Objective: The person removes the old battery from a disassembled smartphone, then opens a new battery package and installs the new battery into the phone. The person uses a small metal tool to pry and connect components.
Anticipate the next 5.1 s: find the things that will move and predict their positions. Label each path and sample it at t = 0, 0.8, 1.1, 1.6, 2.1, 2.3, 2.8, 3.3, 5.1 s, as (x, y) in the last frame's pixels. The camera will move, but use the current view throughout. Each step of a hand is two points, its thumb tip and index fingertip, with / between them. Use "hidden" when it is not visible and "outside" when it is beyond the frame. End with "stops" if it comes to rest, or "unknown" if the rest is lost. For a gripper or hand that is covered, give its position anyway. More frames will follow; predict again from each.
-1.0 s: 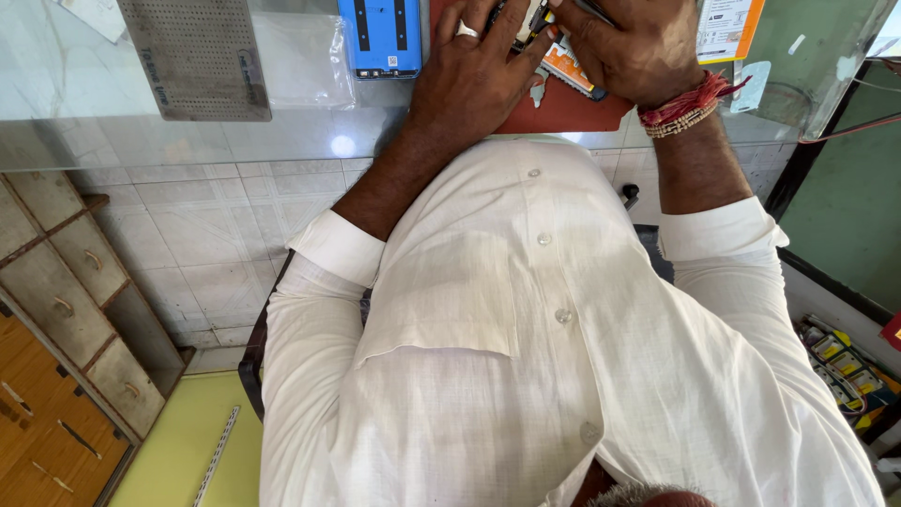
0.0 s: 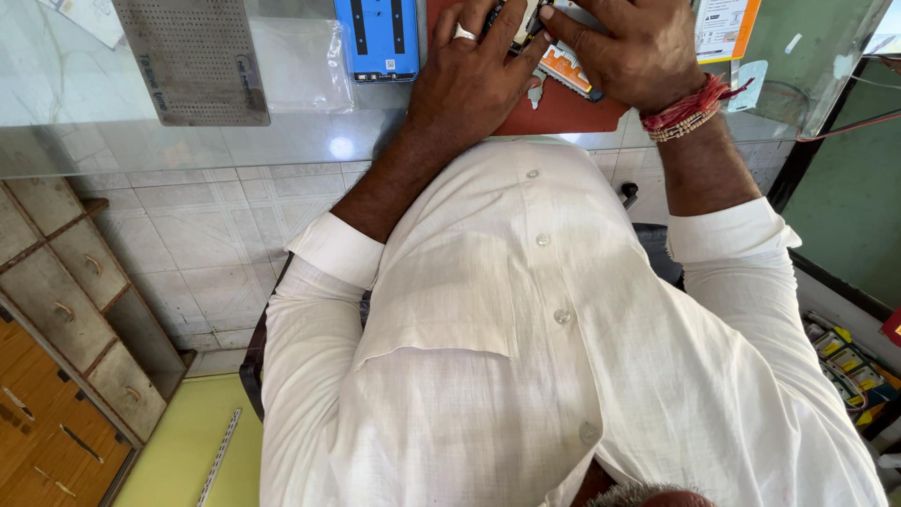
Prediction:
disassembled black smartphone: (549, 42) (554, 41) (554, 41) (554, 43) (549, 44) (546, 40) (547, 37) (543, 38) (557, 23)
orange and white phone battery: (569, 66) (573, 65) (573, 64) (573, 67) (567, 68) (565, 65) (567, 61) (564, 61) (561, 29)
left hand: (530, 80)/(538, 41) (535, 80)/(542, 40) (534, 80)/(543, 38) (534, 79)/(542, 38) (528, 84)/(541, 39) (529, 80)/(539, 35) (530, 81)/(545, 33) (527, 78)/(538, 37) outside/(471, 15)
right hand: (561, 28)/(550, 15) (579, 13)/(564, 9) (578, 13)/(561, 11) (580, 10)/(561, 8) (581, 10)/(555, 7) (576, 20)/(556, 8) (567, 17)/outside (563, 33)/(550, 4) (580, 96)/(630, 15)

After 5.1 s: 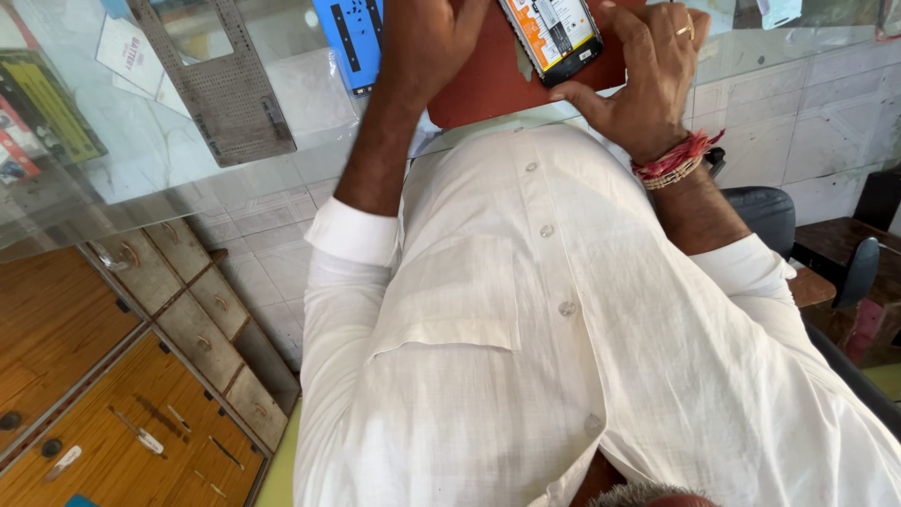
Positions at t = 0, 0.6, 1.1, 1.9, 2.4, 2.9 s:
left hand: outside/(462, 5) (521, 77)/(514, 60) (513, 80)/(512, 65) (519, 77)/(514, 63) (525, 83)/(520, 64) (515, 80)/(514, 72)
right hand: (559, 94)/(608, 16) (585, 48)/(578, 42) (548, 6)/outside (558, 11)/outside (563, 14)/outside (580, 14)/outside

